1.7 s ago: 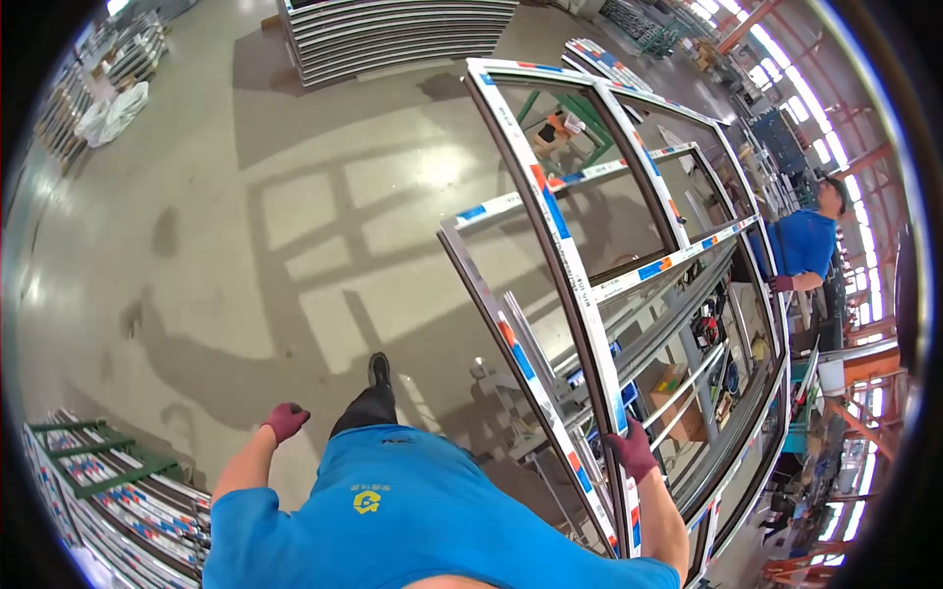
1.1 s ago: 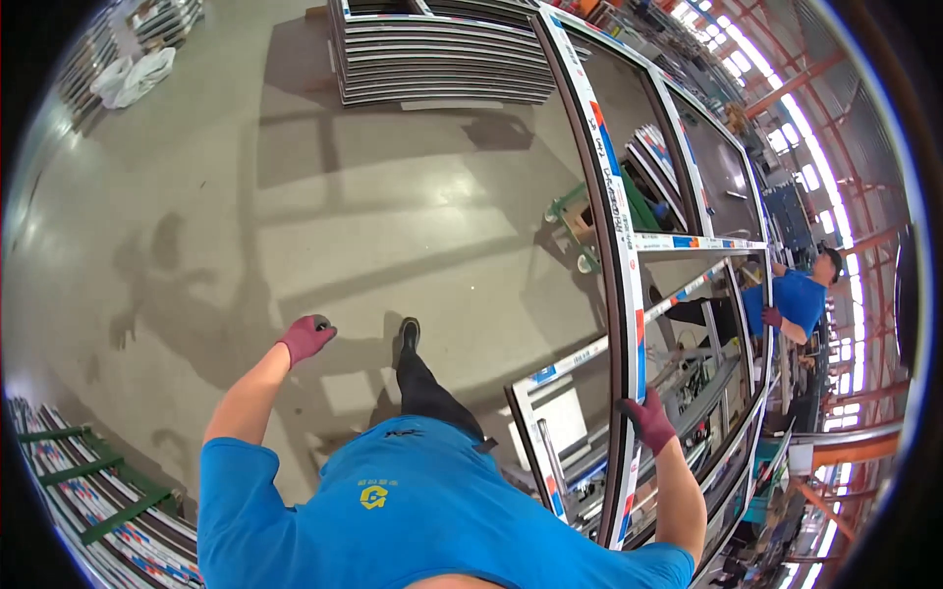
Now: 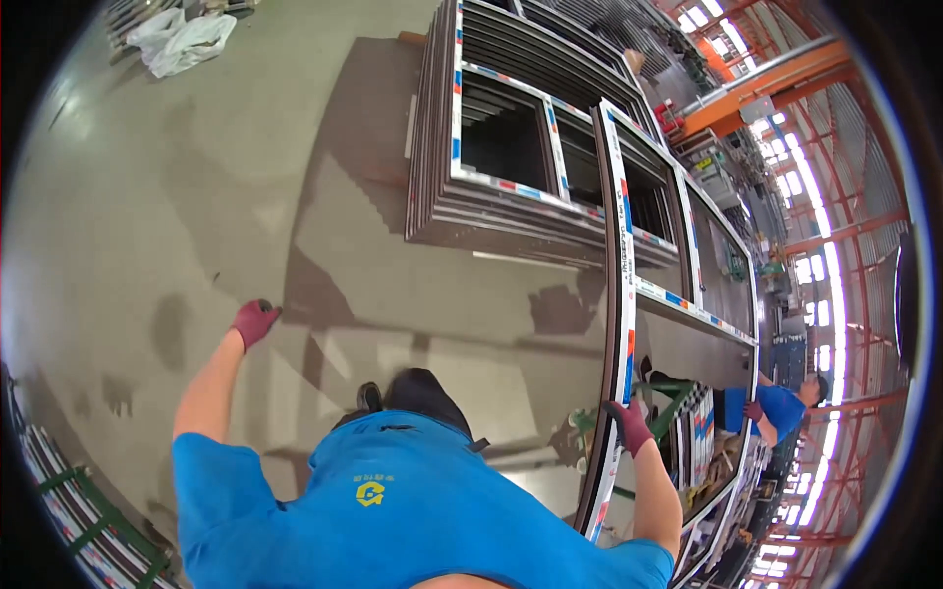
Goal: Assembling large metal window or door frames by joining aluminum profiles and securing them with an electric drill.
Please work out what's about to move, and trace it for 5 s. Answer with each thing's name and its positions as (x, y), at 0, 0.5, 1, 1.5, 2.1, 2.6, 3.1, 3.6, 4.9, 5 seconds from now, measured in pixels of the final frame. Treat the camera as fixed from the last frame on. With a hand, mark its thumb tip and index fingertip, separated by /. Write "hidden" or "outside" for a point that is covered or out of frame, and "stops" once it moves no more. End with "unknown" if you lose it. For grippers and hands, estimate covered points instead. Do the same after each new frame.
large window frame with crossbars: (700, 409) (666, 232) (619, 126) (559, 45) (543, 28) (534, 44) (541, 59) (542, 63) (638, 163) (638, 163)
left hand: (279, 310)/(270, 312) (243, 239)/(234, 254) (255, 118)/(241, 128) (405, 17)/(398, 11) (480, 19)/(453, 21) (465, 33)/(457, 39) (457, 31)/(457, 35) (468, 21)/(463, 26) (351, 115)/(344, 127) (353, 123)/(348, 136)
right hand: (608, 402)/(613, 398) (557, 213)/(566, 226) (528, 133)/(537, 142) (482, 64)/(497, 75) (459, 34)/(463, 40) (454, 35)/(462, 41) (453, 43)/(458, 47) (453, 30)/(467, 34) (315, 142)/(322, 152) (304, 151)/(312, 161)

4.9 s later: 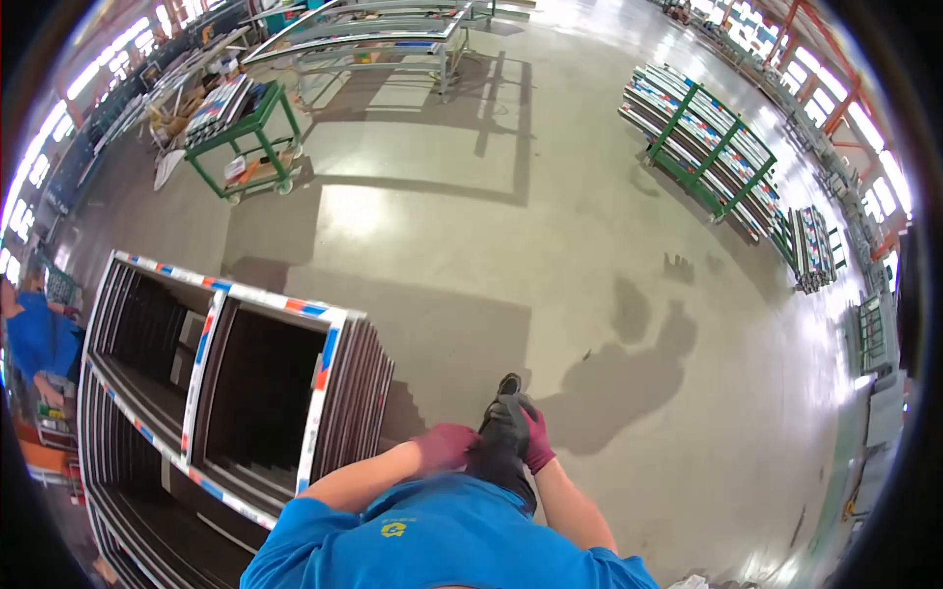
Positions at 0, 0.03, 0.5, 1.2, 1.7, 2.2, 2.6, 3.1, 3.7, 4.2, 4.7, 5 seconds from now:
short white aluminum profile: hidden hidden hidden hidden hidden (428, 27) (428, 27) (428, 27) (425, 24) outside (467, 4) (465, 3)
left hand: (468, 458)/(475, 446) (465, 447)/(469, 436) (417, 352)/(414, 361) (462, 142)/(460, 149) (493, 103)/(490, 112) (483, 42)/(476, 42) (460, 19)/(453, 18) (448, 20)/(440, 21) (436, 33)/(429, 35) (461, 1)/(460, 5) (461, 12)/(457, 14) (460, 10)/(458, 12)
right hand: (515, 403)/(503, 400) (525, 396)/(514, 393) (580, 240)/(570, 244) (600, 251)/(598, 267) (584, 127)/(585, 133) (551, 71)/(552, 76) (525, 40)/(526, 44) (506, 26)/(507, 30) (500, 10)/(498, 12) (457, 2)/(451, 0) (467, 5)/(462, 7) (466, 5)/(461, 6)

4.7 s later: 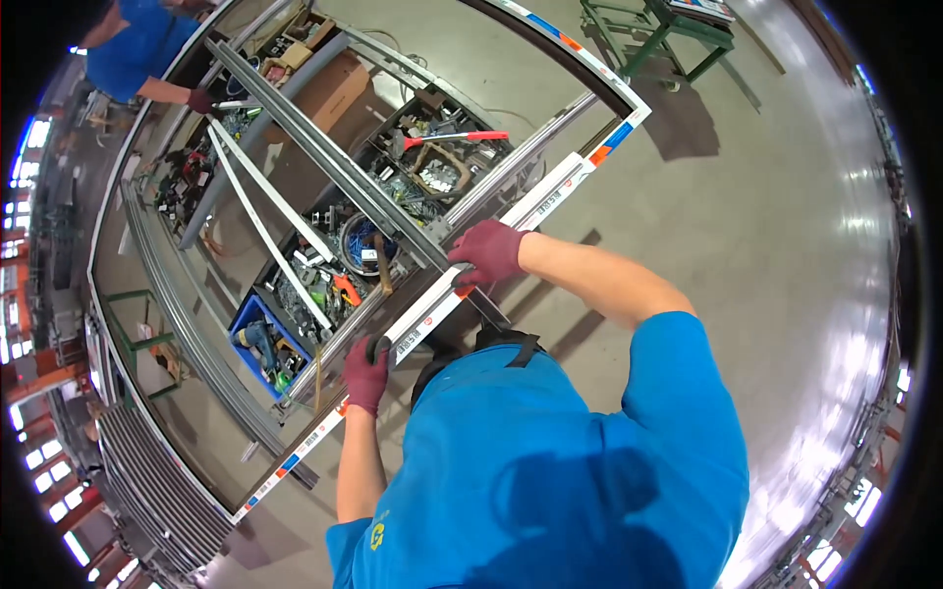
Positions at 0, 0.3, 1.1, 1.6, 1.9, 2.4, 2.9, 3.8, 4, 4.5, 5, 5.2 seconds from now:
short white aluminum profile: (486, 256) (505, 219) (532, 203) (546, 211) (529, 192) (564, 194) (541, 205) (541, 205) (541, 205) (549, 189) (560, 163) (565, 151)
wooden-handled hammer: (383, 267) (383, 267) (383, 267) (383, 267) (383, 267) (383, 267) (380, 257) (403, 296) (510, 242) (566, 203) (564, 143) (566, 136)
small metal marking jig: (370, 255) (370, 255) (370, 255) (370, 255) (370, 255) (370, 255) (365, 258) (366, 302) (415, 289) (435, 272) (458, 249) (471, 234)
left hand: (386, 347)/(376, 339) (409, 311)/(402, 309) (466, 257)/(462, 258) (373, 371)/(356, 356) (352, 389)/(341, 380) (346, 387)/(338, 380) (355, 388)/(344, 383) (373, 306)/(352, 289) (416, 290)/(402, 276) (436, 273)/(417, 268) (466, 253)/(429, 247) (484, 234)/(444, 229)
right hand: (464, 284)/(456, 262) (486, 247)/(478, 224) (507, 221)/(518, 207) (543, 208)/(543, 192) (577, 110)/(549, 116) (580, 142)/(588, 145) (370, 273)/(371, 242) (388, 309)/(377, 269) (492, 252)/(481, 210) (553, 211)/(535, 169) (592, 163)/(538, 143) (598, 153)/(550, 134)

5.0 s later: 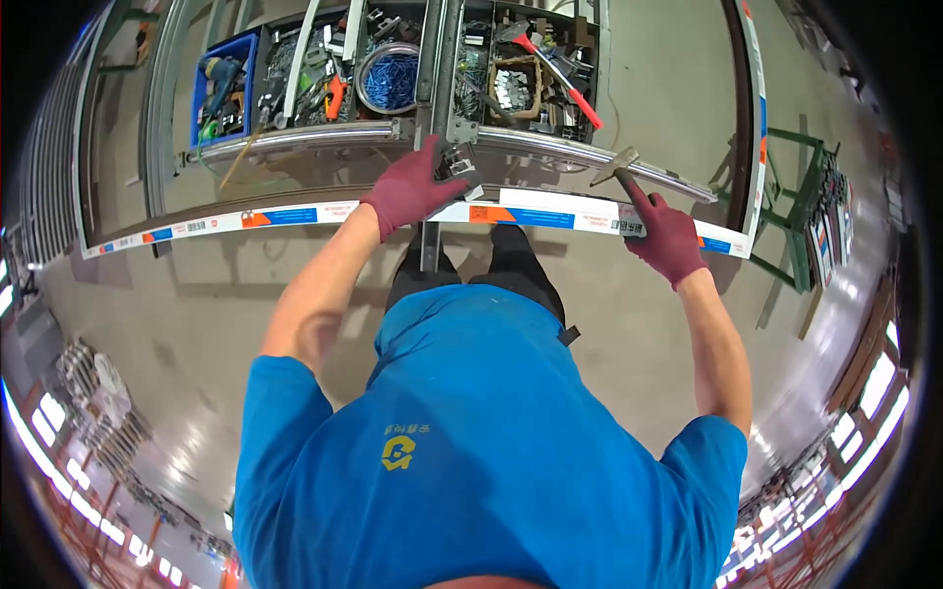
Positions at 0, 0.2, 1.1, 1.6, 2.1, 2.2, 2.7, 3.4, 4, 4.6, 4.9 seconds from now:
short white aluminum profile: (619, 214) (631, 209) (635, 212) (622, 239) stops
wooden-handled hammer: (639, 203) (646, 198) (661, 205) (574, 128) (568, 179) (570, 187) (606, 165) (576, 192) (548, 131) (396, 67) (414, 72)
small metal marking jig: (461, 171) (486, 171) (518, 177) (515, 192) (527, 205) (528, 204) (528, 207) (532, 210) (516, 164) (260, 127) hidden
left hand: (464, 184)/(440, 141) (496, 186)/(469, 140) (520, 186)/(516, 168) (524, 223)/(499, 173) (530, 238)/(506, 182) (531, 238)/(510, 187) (530, 242)/(511, 186) (530, 246)/(514, 188) (532, 188)/(488, 144) (282, 120)/(254, 121) (244, 108)/(218, 107)
right hand: (638, 241)/(624, 178) (649, 239)/(639, 182) (655, 227)/(650, 174) (589, 139)/(587, 149) (589, 179)/(580, 181) (591, 189)/(581, 193) (600, 160)/(592, 158) (597, 188)/(595, 188) (555, 149)/(552, 142) (375, 86)/(399, 78) (400, 88)/(421, 74)

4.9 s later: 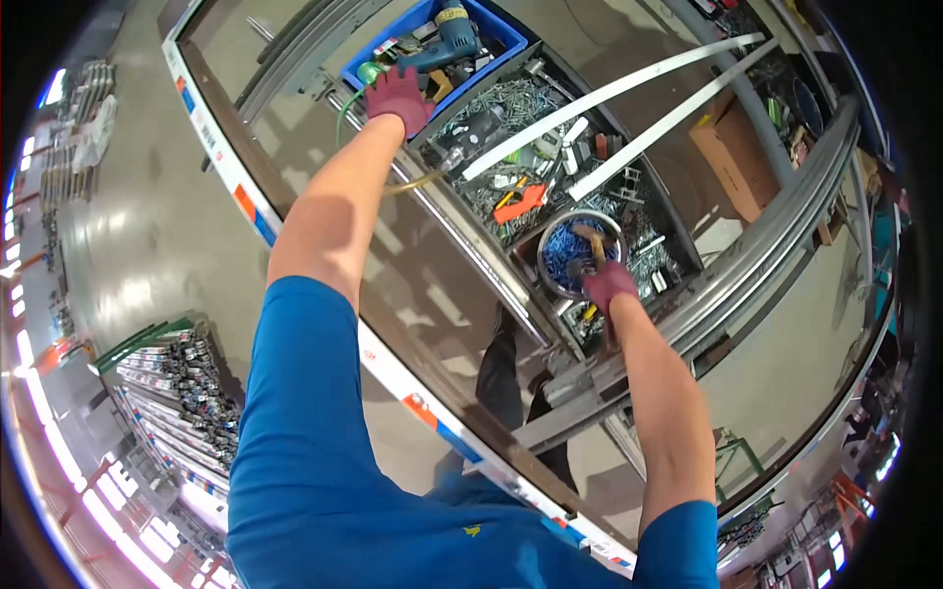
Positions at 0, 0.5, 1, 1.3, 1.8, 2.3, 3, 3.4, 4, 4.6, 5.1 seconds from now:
wooden-handled hammer: (601, 269) (582, 294) stops
blue electric drill with yellow tape: (452, 37) (462, 35) (609, 238) (704, 445) (714, 493) (666, 483) (657, 480) (654, 477) (649, 480) (655, 484) (664, 467)
left hand: (435, 104)/(412, 67) (448, 78)/(427, 66) (499, 342)/(496, 289) (570, 478)/(579, 443) (432, 348)/(412, 340) (432, 369)/(425, 366) (439, 378)/(425, 377) (445, 376)/(431, 381) (438, 377)/(429, 382) (428, 373)/(418, 381) (435, 379)/(421, 381)
right hand: (579, 277)/(603, 275) (547, 341)/(572, 306) (597, 273)/(568, 236) (691, 433)/(657, 383) (736, 498)/(721, 449) (684, 470)/(660, 438) (671, 463)/(655, 442) (674, 458)/(654, 429) (668, 461)/(646, 431) (665, 465)/(646, 436) (685, 452)/(662, 422)

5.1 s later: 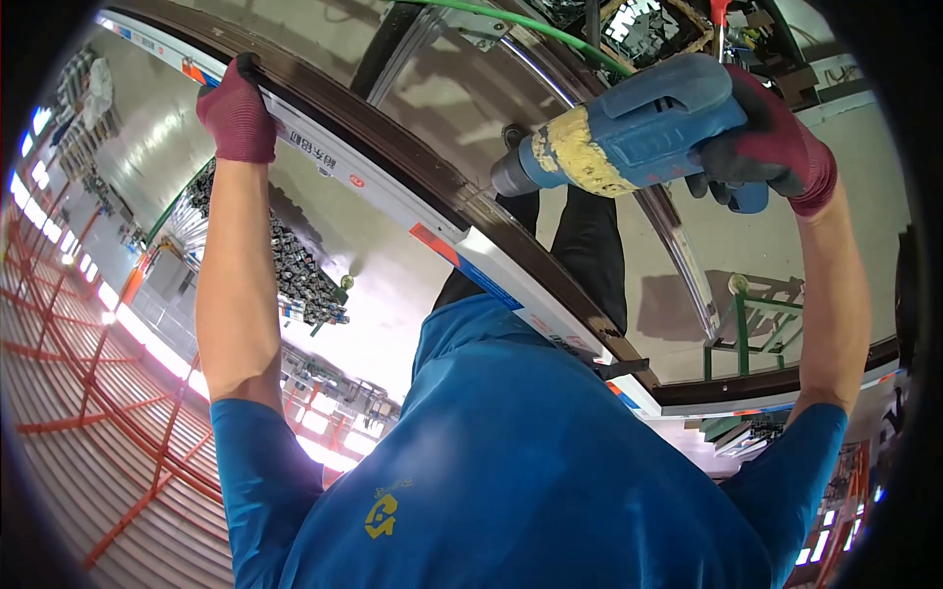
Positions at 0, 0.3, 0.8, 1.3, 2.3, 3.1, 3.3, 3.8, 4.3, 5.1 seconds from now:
blue electric drill with yellow tape: (637, 135) (619, 134) (619, 133) (617, 140) (599, 141) (720, 25) hidden hidden hidden hidden
left hand: (247, 56)/(252, 67) (250, 57)/(255, 69) (240, 58)/(248, 63) (241, 58)/(252, 65) (245, 58)/(250, 68) (265, 44)/(239, 47) (282, 42)/(189, 44) unknown
right hand: (720, 154)/(665, 88) (694, 144)/(655, 89) (692, 135)/(651, 84) (690, 143)/(648, 93) (672, 141)/(635, 88) (871, 142)/outside unknown

